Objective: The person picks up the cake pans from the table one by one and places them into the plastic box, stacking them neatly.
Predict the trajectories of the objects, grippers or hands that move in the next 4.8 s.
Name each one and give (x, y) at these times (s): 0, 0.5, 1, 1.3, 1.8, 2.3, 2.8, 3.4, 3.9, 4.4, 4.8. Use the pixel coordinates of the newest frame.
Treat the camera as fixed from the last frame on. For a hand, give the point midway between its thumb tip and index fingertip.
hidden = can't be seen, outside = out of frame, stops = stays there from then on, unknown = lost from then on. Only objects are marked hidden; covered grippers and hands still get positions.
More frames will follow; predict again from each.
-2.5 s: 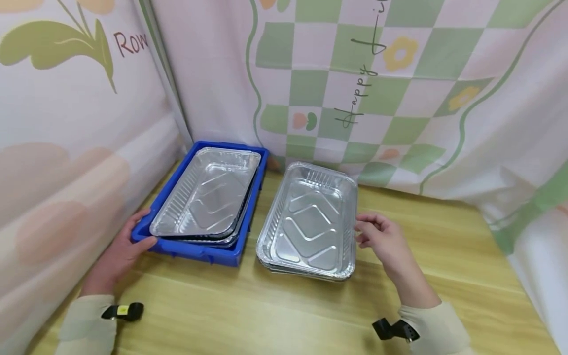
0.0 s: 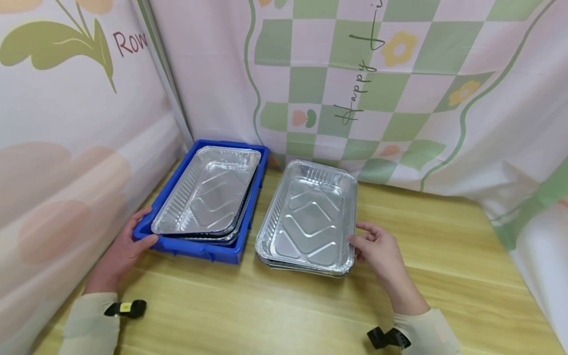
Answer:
rectangular aluminum foil cake pan: (311, 216) (312, 216) (312, 215) (313, 215) (314, 213) (315, 211) (314, 203) (309, 198) (307, 193) (301, 191) (295, 188)
right hand: (363, 230) (365, 230) (365, 227) (366, 226) (370, 225) (371, 221) (371, 215) (366, 209) (364, 204) (359, 200) (353, 198)

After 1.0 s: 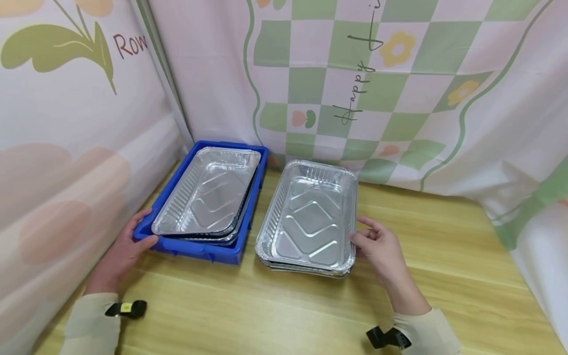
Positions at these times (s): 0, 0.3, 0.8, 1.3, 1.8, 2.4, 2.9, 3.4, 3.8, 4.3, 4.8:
rectangular aluminum foil cake pan: (311, 215) (312, 215) (313, 214) (314, 211) (313, 203) (308, 198) (306, 194) (300, 191) (295, 189) stops
left hand: (167, 221) (166, 220) (166, 220) (166, 220) (166, 220) (166, 221) (165, 220) (166, 220) (166, 220) (176, 218) (185, 214)
right hand: (365, 227) (365, 226) (370, 225) (370, 221) (370, 215) (365, 209) (364, 204) (358, 200) (352, 198) stops

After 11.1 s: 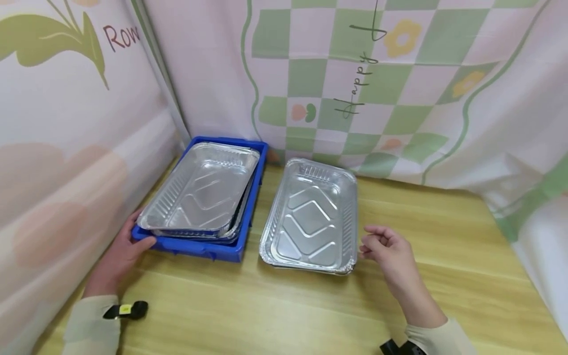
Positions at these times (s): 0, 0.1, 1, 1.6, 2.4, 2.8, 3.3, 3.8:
rectangular aluminum foil cake pan: (312, 214) (312, 214) (312, 215) (312, 219) stops

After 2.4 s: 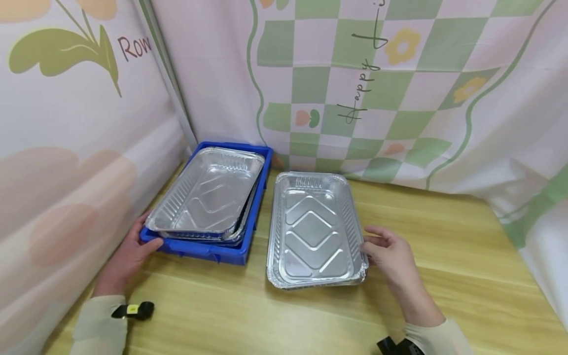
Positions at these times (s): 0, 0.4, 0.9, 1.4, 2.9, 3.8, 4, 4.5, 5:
rectangular aluminum foil cake pan: (315, 229) (314, 227) (314, 226) (315, 225) (310, 204) (283, 181) (272, 176) (251, 172) (219, 168)
right hand: (374, 237) (368, 241) (369, 239) (373, 236) (367, 216) (345, 190) (336, 184) (313, 179) (281, 174)

